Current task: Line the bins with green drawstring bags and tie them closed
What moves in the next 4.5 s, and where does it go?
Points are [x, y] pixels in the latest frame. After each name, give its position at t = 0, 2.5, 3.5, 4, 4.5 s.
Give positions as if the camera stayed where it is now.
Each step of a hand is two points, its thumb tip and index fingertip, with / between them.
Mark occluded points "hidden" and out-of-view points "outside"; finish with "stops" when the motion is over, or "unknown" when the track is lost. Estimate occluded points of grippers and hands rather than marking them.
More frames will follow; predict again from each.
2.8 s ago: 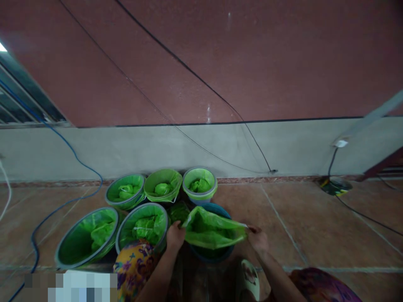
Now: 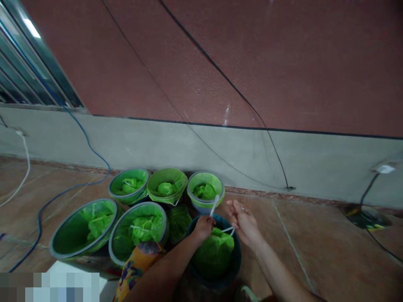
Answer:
right hand: [233, 200]/[227, 204] [233, 226]/[231, 229] [220, 220]/[220, 230] [221, 231]/[223, 239] [221, 228]/[215, 228]

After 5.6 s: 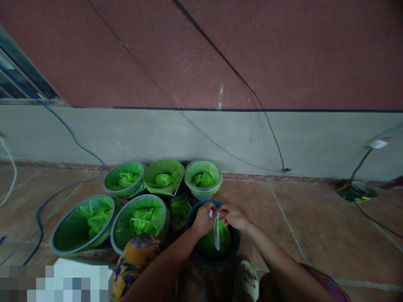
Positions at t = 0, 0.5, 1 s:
left hand: [215, 213]/[217, 214] [209, 216]/[211, 215] [217, 231]/[214, 234]
right hand: [218, 212]/[217, 217] [227, 213]/[221, 209] [222, 226]/[217, 227]

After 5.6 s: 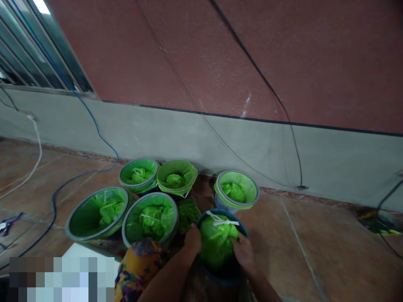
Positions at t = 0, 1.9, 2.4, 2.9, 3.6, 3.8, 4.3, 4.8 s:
green bag with white drawstring: [218, 242] [214, 245] [214, 248] [229, 200] [202, 184] stops
left hand: [197, 237]/[196, 231] [201, 239]/[197, 226] [201, 245]/[197, 225] [205, 243]/[199, 231] [209, 250]/[208, 252] [224, 258]/[220, 251] unknown
right hand: [233, 237]/[229, 237] [228, 247]/[223, 230] unknown

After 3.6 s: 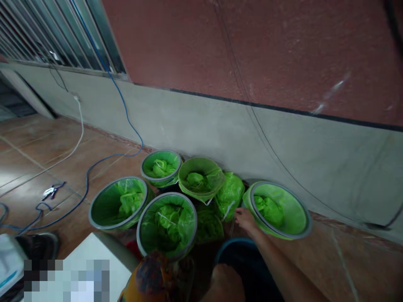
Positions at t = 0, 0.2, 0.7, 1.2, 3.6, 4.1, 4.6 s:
green plastic bag: [208, 225] [208, 225] [208, 223] [208, 221] hidden hidden [184, 194]
left hand: [235, 289]/[233, 288] outside/[251, 296] unknown

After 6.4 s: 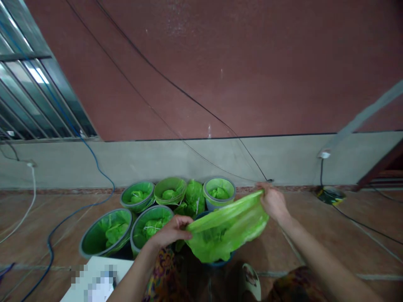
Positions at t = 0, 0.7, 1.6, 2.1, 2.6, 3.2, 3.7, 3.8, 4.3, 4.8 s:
green plastic bag: [225, 231] [223, 186] [218, 232] [213, 240] [212, 253] [211, 250] [219, 248] [222, 248] [209, 242] [212, 245]
left hand: [194, 238]/[196, 232] [177, 211]/[178, 204] [170, 225]/[174, 223] [172, 228]/[187, 228] [192, 237]/[192, 237] [191, 237]/[196, 231] unknown
right hand: [264, 195]/[255, 186] [289, 224]/[277, 214] [277, 253]/[267, 241] unknown

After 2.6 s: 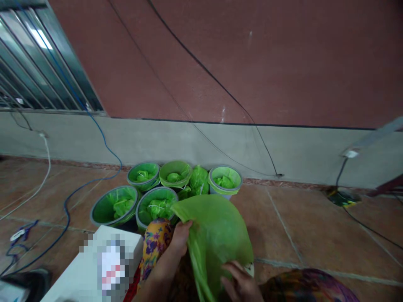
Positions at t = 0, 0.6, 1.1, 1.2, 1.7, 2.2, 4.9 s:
green plastic bag: [215, 239] [216, 237] [223, 235] [228, 238] [215, 229] [218, 233] [234, 244]
right hand: [228, 270]/[224, 263] [234, 229]/[228, 226] [264, 224]/[255, 228] [276, 221]/[270, 222] [269, 227]/[270, 208] [279, 219]/[274, 205] [294, 241]/[285, 217]

